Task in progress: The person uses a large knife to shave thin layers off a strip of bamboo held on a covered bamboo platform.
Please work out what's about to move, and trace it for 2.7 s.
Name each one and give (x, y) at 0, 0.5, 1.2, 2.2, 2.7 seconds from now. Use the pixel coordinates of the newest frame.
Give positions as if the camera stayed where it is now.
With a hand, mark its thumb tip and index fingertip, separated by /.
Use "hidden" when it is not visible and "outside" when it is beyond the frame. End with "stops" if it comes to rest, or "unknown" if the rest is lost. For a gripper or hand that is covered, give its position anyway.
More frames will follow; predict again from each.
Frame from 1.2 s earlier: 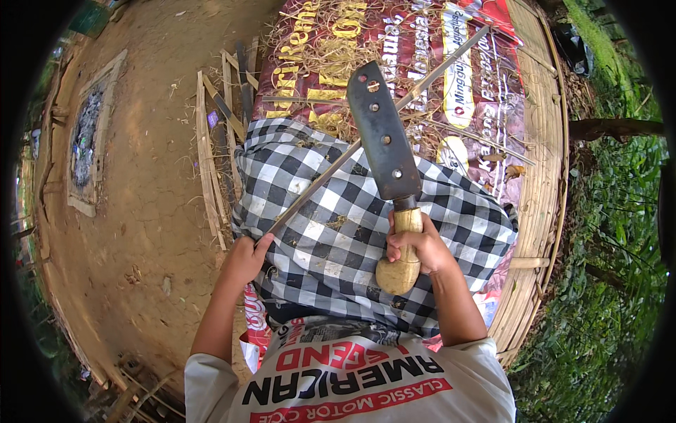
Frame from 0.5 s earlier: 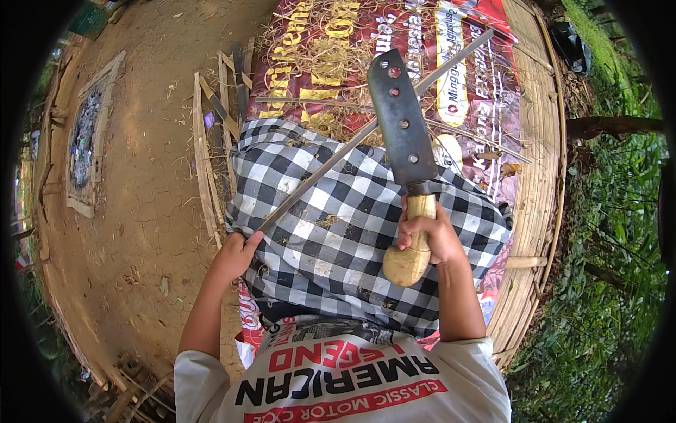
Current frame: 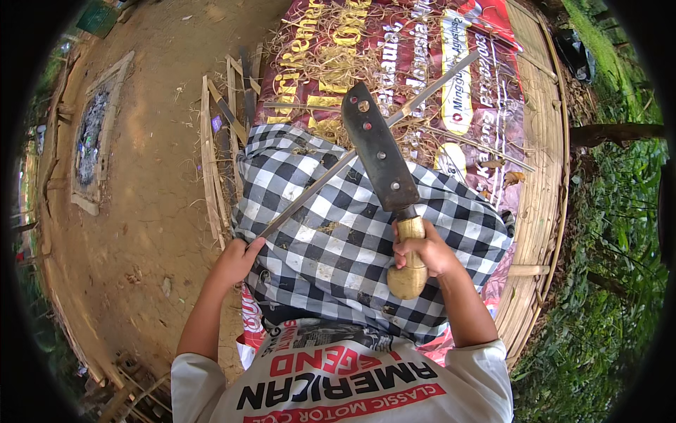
large knife with wooden handle: (391, 182) (410, 166) (417, 170) (395, 191) (383, 194)
long thin bamboo strip: (346, 159) (360, 144) (361, 147) (356, 153) (341, 163)
right hand: (401, 248)/(398, 231) (414, 235)/(408, 215) (411, 240)/(406, 221) (389, 260)/(384, 241) (397, 261)/(391, 240)

